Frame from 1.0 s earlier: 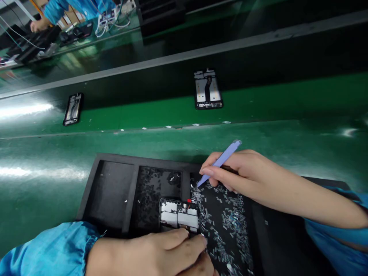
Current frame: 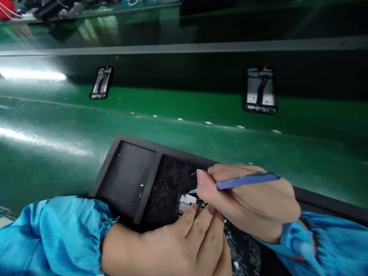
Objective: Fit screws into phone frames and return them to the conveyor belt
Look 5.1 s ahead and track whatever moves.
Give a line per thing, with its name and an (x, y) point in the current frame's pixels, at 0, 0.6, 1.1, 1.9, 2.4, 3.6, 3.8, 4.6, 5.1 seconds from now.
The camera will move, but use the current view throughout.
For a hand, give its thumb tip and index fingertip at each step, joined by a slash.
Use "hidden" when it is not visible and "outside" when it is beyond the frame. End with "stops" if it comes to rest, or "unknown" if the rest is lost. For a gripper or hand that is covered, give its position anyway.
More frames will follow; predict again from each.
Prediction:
purple tweezers: (236, 183) (331, 218) outside (297, 211) (282, 202) outside outside (248, 268) (248, 275)
phone frame with black ribbon cable: (190, 238) (196, 237) (198, 240) (196, 240) (195, 240) (195, 254) (195, 252) (198, 252) (199, 261)
left hand: outside/(227, 237) outside/(227, 237) outside/(228, 243) outside/(225, 244) outside/(224, 244) (217, 241)/(203, 244) (209, 218)/(194, 225) (209, 208)/(213, 205) (215, 208)/(215, 202)
right hand: (190, 173)/(225, 205) (271, 206)/(267, 205) (274, 251)/(256, 229) (257, 204)/(253, 216) (241, 195)/(252, 226) (262, 241)/(250, 240) (250, 241)/(238, 235) (238, 253)/(228, 248) outside/(218, 243)

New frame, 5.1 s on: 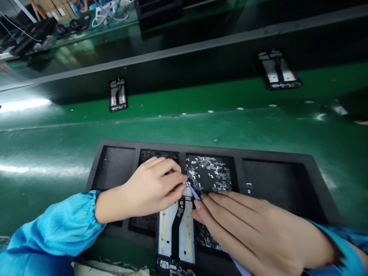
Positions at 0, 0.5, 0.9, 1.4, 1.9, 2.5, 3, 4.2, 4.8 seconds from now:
purple tweezers: (216, 228) (220, 169) (179, 155) (176, 168) (175, 145) (169, 152) (176, 143) (181, 161) (180, 164)
phone frame with black ribbon cable: (177, 228) (177, 222) (181, 218) (182, 219) (184, 214) (189, 216) (185, 218) (181, 222) (181, 222)
left hand: (184, 183)/(186, 179) (193, 251)/(199, 230) (193, 244)/(200, 227) (193, 242)/(200, 227) (193, 241)/(201, 225) (195, 245)/(209, 231) (191, 246)/(202, 229) (191, 250)/(207, 236) (193, 246)/(203, 233)
right hand: (214, 231)/(193, 212) (171, 164)/(210, 188) (158, 152)/(176, 175) (145, 170)/(168, 178) (156, 153)/(156, 152) (153, 161)/(157, 164) (158, 156)/(161, 160) (161, 157)/(187, 176) (159, 159)/(187, 178)

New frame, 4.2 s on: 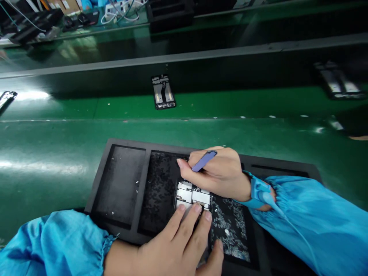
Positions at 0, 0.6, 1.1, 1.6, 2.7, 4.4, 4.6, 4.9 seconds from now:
purple tweezers: (201, 163) (200, 166) (201, 175) (198, 172) (262, 87) hidden (281, 81) (252, 126)
phone frame with black ribbon cable: (193, 225) (192, 225) (196, 231) (196, 230) (211, 246) (170, 63) stops
phone frame with black ribbon cable: (163, 91) (163, 91) (163, 91) (163, 91) (163, 91) (223, 70) (211, 168) (191, 218)
left hand: (204, 255)/(221, 240) (206, 250)/(217, 237) (195, 237)/(192, 239) (178, 185)/(183, 181) (183, 175)/(177, 173) (223, 81)/(202, 67) (209, 180)/(183, 133) (190, 230)/(168, 195)
right hand: (179, 159)/(207, 179) (178, 161)/(207, 181) (178, 166)/(205, 184) (180, 178)/(199, 179) (232, 87)/(239, 115) unknown

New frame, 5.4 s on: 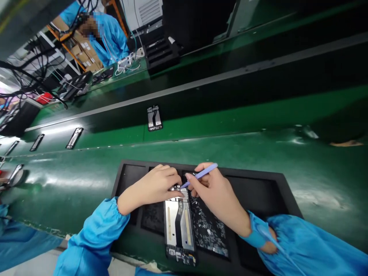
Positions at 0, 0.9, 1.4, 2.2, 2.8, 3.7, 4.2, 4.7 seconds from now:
purple tweezers: (198, 176) (219, 172) (212, 218) (210, 217) (222, 214) (185, 210) (186, 212) hidden
phone frame with black ribbon cable: (179, 224) (181, 223) (181, 223) (184, 222) (183, 219) (187, 220) (187, 219) (170, 218)
left hand: (184, 197)/(179, 188) (182, 186)/(182, 188) (182, 182)/(183, 184) (198, 253)/(192, 221) (212, 262)/(191, 221) (198, 237)/(191, 225) (197, 236)/(190, 224) (162, 199)/(163, 206)
right hand: (186, 175)/(195, 172) (203, 174)/(205, 176) (211, 209)/(199, 207) (209, 209)/(195, 203) (204, 203)/(198, 200) (181, 204)/(188, 220) (178, 199)/(181, 212) unknown

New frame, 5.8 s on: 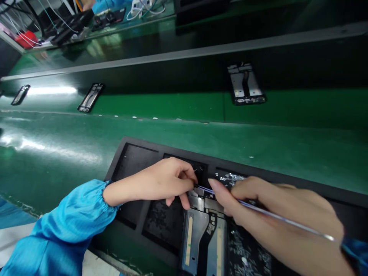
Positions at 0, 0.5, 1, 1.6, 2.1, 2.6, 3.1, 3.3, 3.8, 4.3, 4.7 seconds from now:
purple tweezers: (262, 211) (248, 175) (273, 162) (245, 160) (242, 158) (249, 160) (270, 149) (253, 152) (228, 168) (226, 174) (221, 172)
phone frame with black ribbon cable: (205, 236) (207, 242) (207, 244) (208, 246) (210, 249) (215, 249) (212, 247) (217, 246) (208, 233) stops
left hand: (191, 188)/(196, 191) (194, 188)/(198, 189) (194, 189)/(198, 191) (194, 193)/(195, 191) (193, 189)/(197, 192) (194, 192)/(200, 192) (200, 189)/(198, 189) (205, 229)/(209, 206) (207, 268)/(235, 262) (210, 270)/(235, 261) (209, 271)/(234, 260)
right hand: (218, 187)/(230, 212) (206, 176)/(232, 189) (227, 150)/(228, 160) (211, 156)/(210, 161) (212, 155)/(207, 159) (219, 157)/(212, 162) (236, 148)/(236, 168) (225, 154)/(218, 164) (207, 167)/(203, 173) (204, 173)/(196, 174) (199, 172)/(192, 175)

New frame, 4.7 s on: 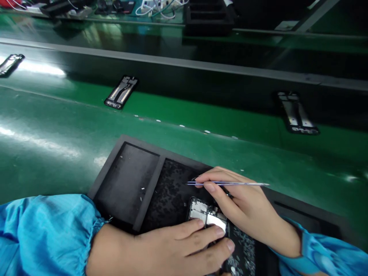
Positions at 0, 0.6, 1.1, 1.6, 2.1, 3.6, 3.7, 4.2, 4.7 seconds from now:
purple tweezers: (228, 184) (249, 175) (219, 180) (224, 179) (258, 184) (249, 192) (249, 193) (248, 192) (246, 187)
phone frame with black ribbon cable: (206, 244) (208, 258) (208, 258) (208, 258) (212, 264) (216, 261) stops
left hand: outside/(229, 272) (193, 202)/(200, 201) (171, 155)/(168, 149) (172, 156)/(171, 151) (195, 190)/(198, 197) (199, 202)/(198, 203) (200, 203)/(199, 203) (197, 203)/(196, 202) (197, 201)/(198, 201)
right hand: (205, 182)/(197, 184) (219, 177)/(220, 178) (206, 181)/(202, 185) (205, 180)/(201, 184) (240, 182)/(237, 202) (235, 201)/(230, 206) (235, 202)/(231, 207) (236, 201)/(233, 206) (232, 195)/(222, 201)

